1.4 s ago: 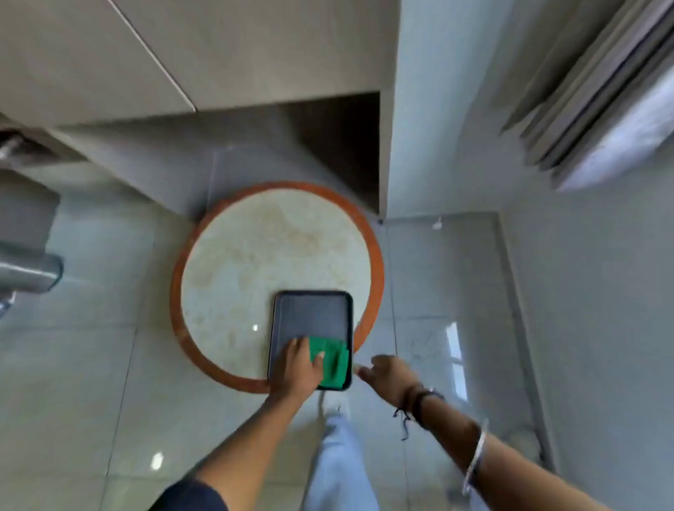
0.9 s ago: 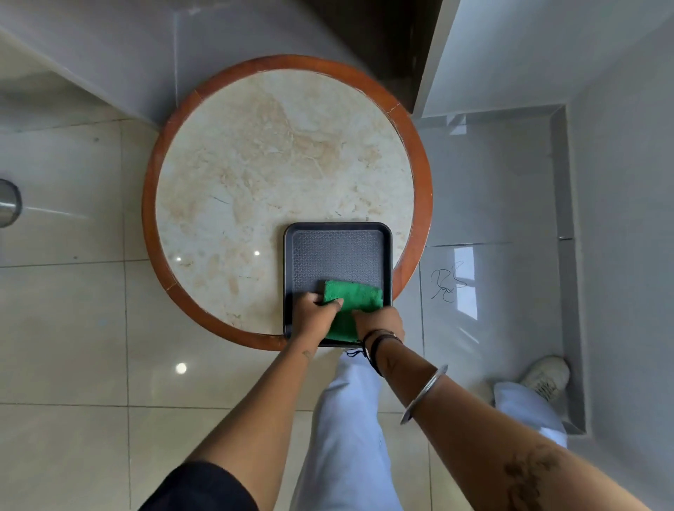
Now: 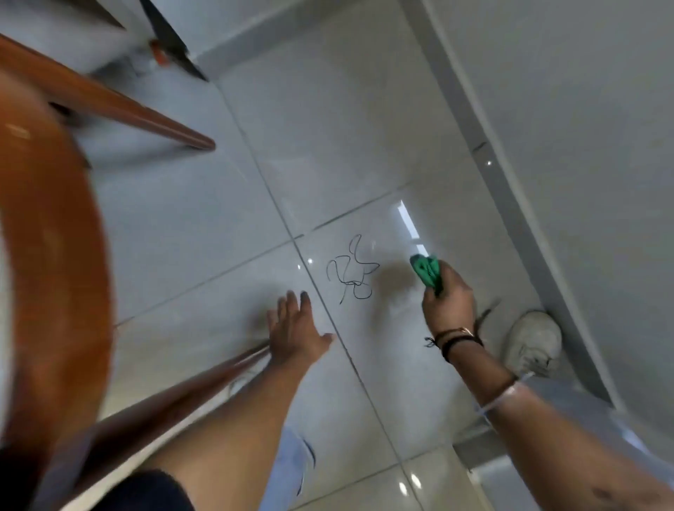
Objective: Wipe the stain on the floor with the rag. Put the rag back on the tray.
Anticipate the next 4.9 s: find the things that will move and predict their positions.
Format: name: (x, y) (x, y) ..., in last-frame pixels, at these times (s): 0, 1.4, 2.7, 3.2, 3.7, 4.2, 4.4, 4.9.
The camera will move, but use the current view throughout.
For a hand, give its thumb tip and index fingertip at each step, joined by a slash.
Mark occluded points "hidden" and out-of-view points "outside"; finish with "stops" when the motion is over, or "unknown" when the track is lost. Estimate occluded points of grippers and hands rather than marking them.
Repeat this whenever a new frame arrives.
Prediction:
green folded rag: (427, 271) (335, 291) (339, 293) (349, 302) (394, 315) outside outside outside
left hand: (335, 329)/(300, 289) (309, 313)/(284, 266) (310, 313)/(285, 266) (304, 311)/(285, 264) (334, 332)/(302, 317) outside outside outside
right hand: (432, 293)/(434, 268) (332, 318)/(331, 285) (337, 324)/(339, 298) (349, 331)/(345, 300) (391, 332)/(387, 326) unknown

